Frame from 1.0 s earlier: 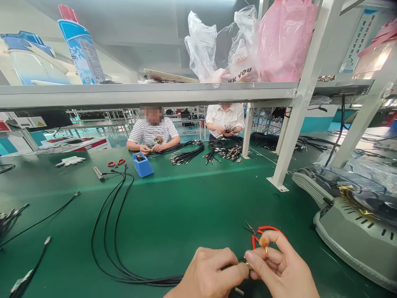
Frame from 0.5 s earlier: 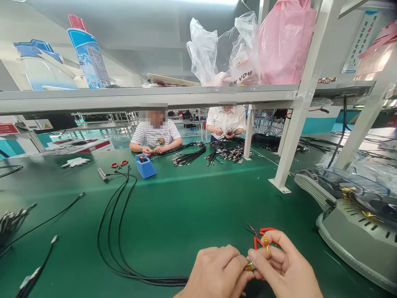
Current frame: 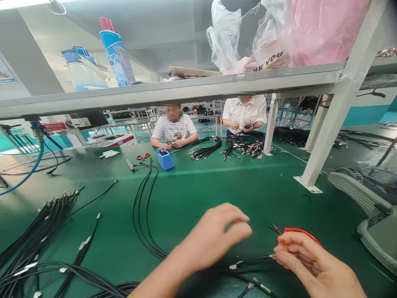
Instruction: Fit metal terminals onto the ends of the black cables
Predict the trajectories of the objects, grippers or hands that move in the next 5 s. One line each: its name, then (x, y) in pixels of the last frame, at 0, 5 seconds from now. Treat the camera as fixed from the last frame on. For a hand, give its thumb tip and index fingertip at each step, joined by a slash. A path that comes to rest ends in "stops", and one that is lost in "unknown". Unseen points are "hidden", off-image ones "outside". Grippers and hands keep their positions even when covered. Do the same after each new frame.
black cable with metal terminal: (138, 235) (122, 238)
small piece of amber tape: (282, 242) (266, 251)
left hand: (246, 228)/(250, 231) (261, 244)/(260, 259)

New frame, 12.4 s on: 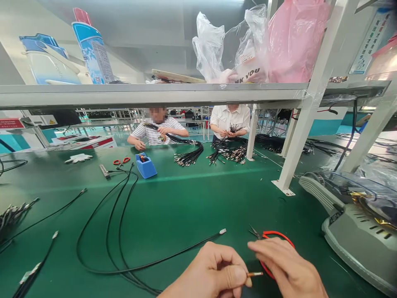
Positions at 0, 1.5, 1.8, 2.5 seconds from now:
left hand: (252, 270)/(247, 288) (245, 274)/outside (250, 275)/(234, 296) (227, 238)/(230, 234)

